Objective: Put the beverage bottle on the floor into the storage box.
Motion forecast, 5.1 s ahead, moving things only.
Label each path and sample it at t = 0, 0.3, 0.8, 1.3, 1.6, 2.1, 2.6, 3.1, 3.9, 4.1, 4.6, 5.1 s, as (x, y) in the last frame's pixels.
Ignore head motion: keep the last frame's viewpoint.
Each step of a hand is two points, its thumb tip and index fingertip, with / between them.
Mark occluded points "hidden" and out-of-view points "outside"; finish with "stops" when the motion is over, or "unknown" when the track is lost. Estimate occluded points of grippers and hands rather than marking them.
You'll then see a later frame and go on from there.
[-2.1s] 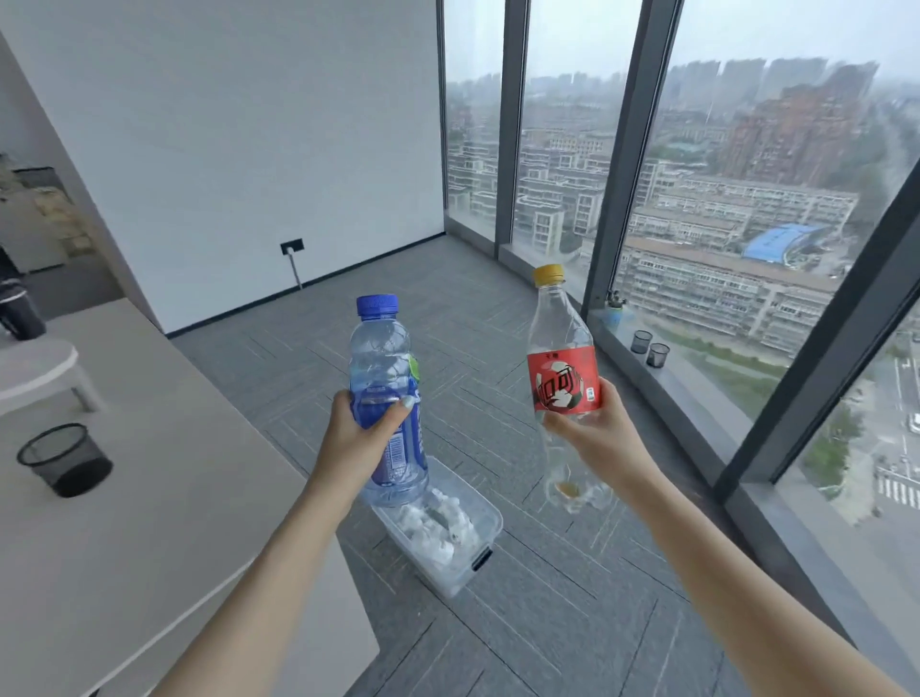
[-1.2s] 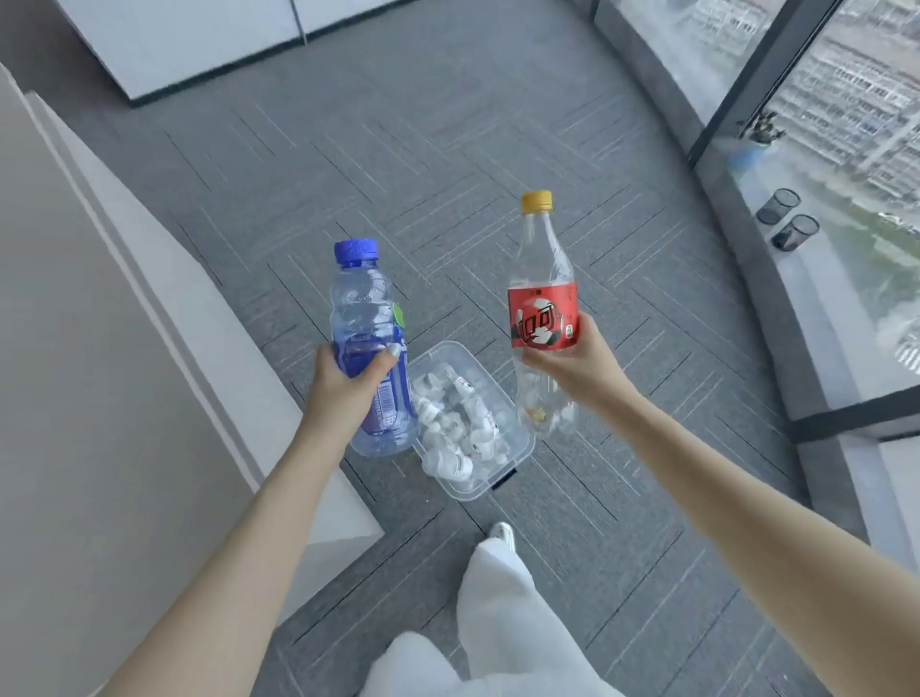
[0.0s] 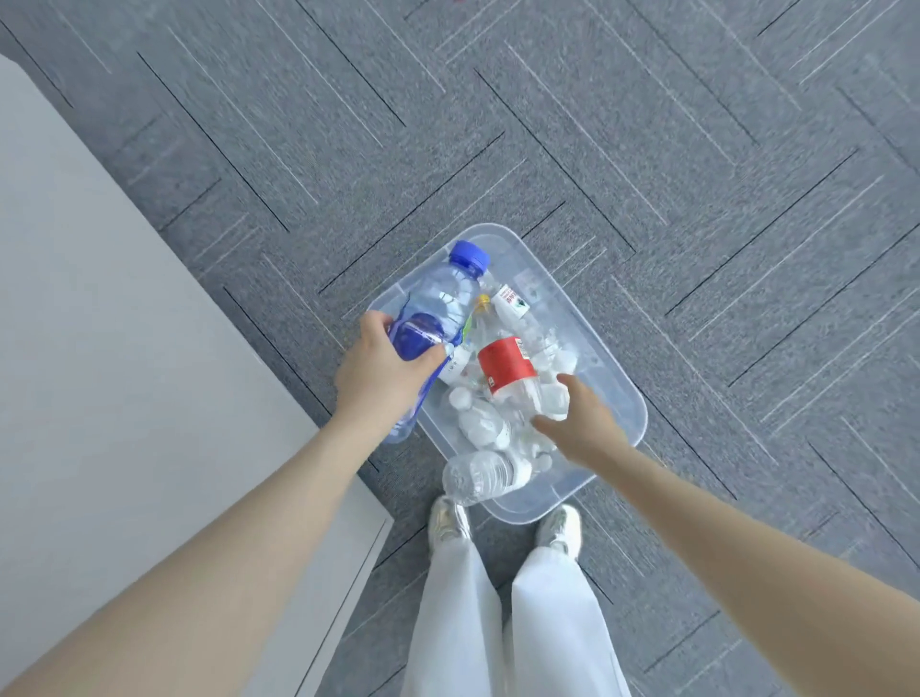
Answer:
blue-label bottle with blue cap: (427, 331) (463, 282) (469, 323) stops
left hand: (442, 343)/(397, 323) (475, 302)/(435, 257) (430, 311)/(412, 269) (438, 245)/(436, 159) unknown
right hand: (529, 416)/(559, 372) (581, 404)/(605, 366) (565, 391)/(585, 353) outside unknown

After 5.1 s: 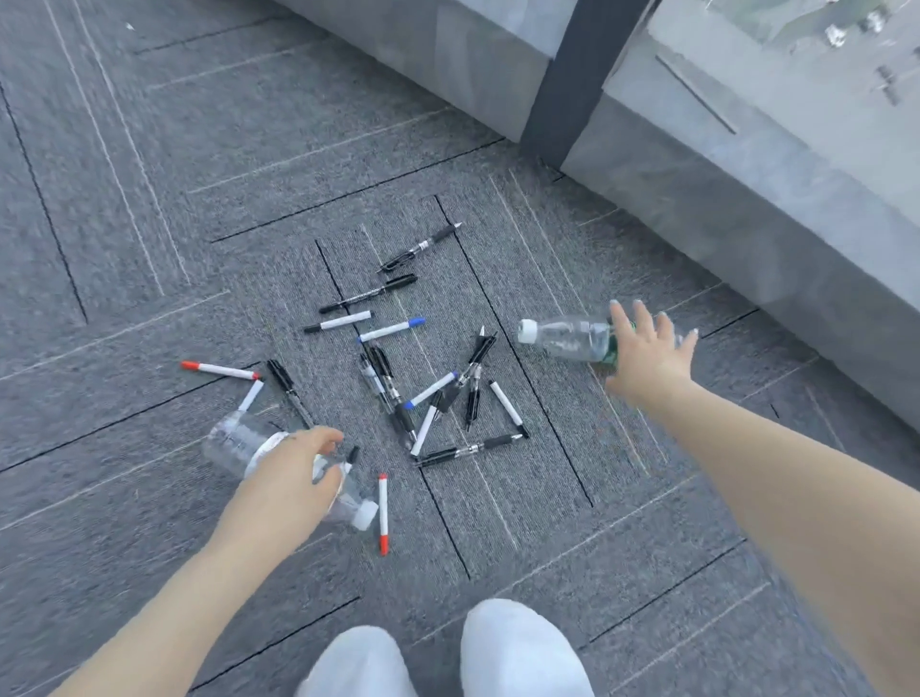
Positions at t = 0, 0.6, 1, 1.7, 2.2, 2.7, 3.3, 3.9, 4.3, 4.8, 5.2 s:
green-label clear water bottle: (592, 342) (617, 346) (604, 330) hidden hidden hidden hidden hidden hidden hidden outside
white-and-red-label clear water bottle: (285, 469) (287, 470) (235, 505) hidden hidden hidden hidden hidden hidden hidden hidden
left hand: (337, 457)/(344, 423) (306, 495)/(347, 423) (249, 596)/(247, 489) unknown
right hand: (607, 382)/(616, 299) (617, 382)/(617, 318) (603, 377)/(607, 289) unknown

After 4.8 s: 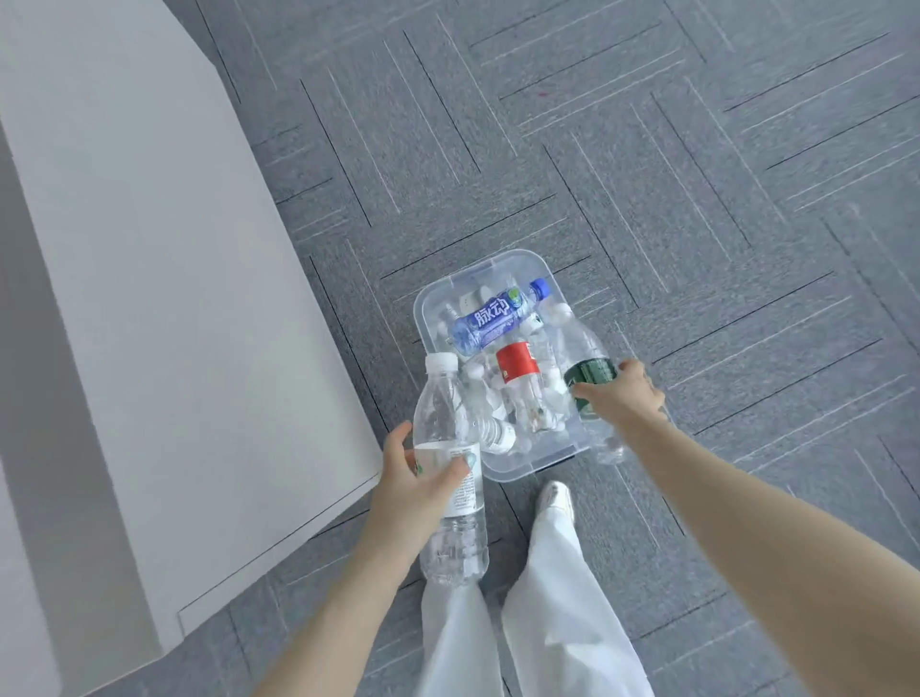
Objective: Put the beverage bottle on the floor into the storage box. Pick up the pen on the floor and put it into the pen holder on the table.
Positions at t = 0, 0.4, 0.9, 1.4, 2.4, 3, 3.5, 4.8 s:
green-label clear water bottle: (588, 379) (553, 361) (549, 336) (549, 336) (549, 336) hidden hidden hidden
white-and-red-label clear water bottle: (448, 470) (477, 420) (502, 374) (540, 376) hidden hidden hidden hidden
left hand: (464, 454)/(413, 416) (487, 402)/(454, 390) (518, 361)/(475, 348) (496, 383)/(471, 366) outside unknown
right hand: (572, 388)/(621, 366) (551, 356)/(584, 345) (601, 410)/(620, 385) (599, 390)/(613, 364) unknown

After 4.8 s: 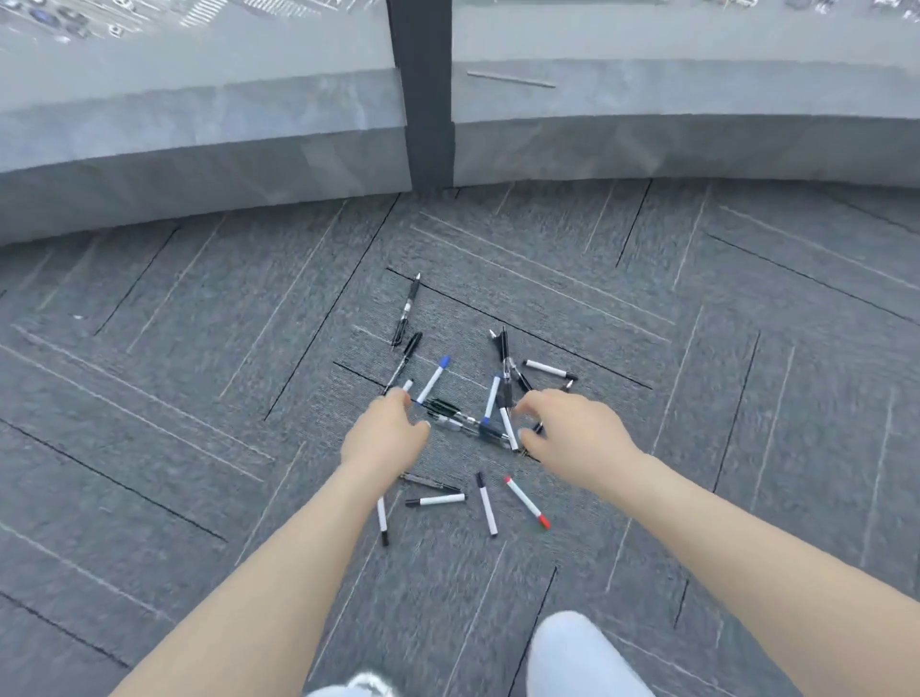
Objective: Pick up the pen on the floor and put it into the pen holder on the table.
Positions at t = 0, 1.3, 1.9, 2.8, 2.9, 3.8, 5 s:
bunch of mostly black pens: hidden (400, 353) (447, 424) (354, 389) (345, 402) (408, 316) (348, 466)
bunch of black pens and white markers: hidden (497, 374) (544, 356) (521, 354) (514, 364) (580, 404) (519, 434)
left hand: (421, 421)/(407, 403) (408, 354)/(409, 358) (473, 444)/(483, 407) (366, 387)/(347, 383) (365, 400)/(338, 405) (415, 328)/(402, 320) (357, 471)/(342, 472)
right hand: (523, 421)/(519, 406) (491, 381)/(502, 380) (536, 362)/(534, 366) (516, 365)/(521, 366) (498, 365)/(512, 373) (551, 400)/(578, 410) (516, 448)/(528, 452)

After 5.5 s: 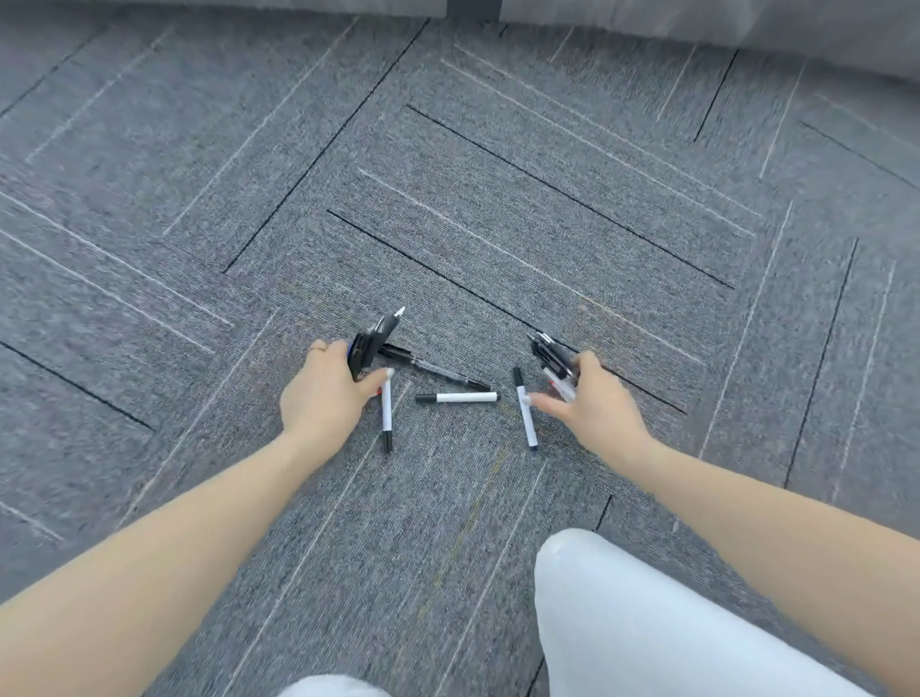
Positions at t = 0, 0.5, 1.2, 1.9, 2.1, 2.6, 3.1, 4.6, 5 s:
bunch of mostly black pens: (359, 359) (385, 389) (330, 353) (253, 367) (233, 370) hidden hidden hidden hidden
bunch of black pens and white markers: (562, 374) (554, 384) (534, 376) (436, 403) (429, 399) hidden hidden hidden hidden
left hand: (388, 364)/(355, 370) (392, 410)/(370, 386) (337, 367)/(330, 361) (272, 377)/(258, 370) (254, 380)/(241, 375) unknown
right hand: (524, 395)/(567, 381) (526, 408)/(563, 394) (528, 396)/(546, 385) (440, 415)/(445, 395) (437, 410)/(441, 391) unknown

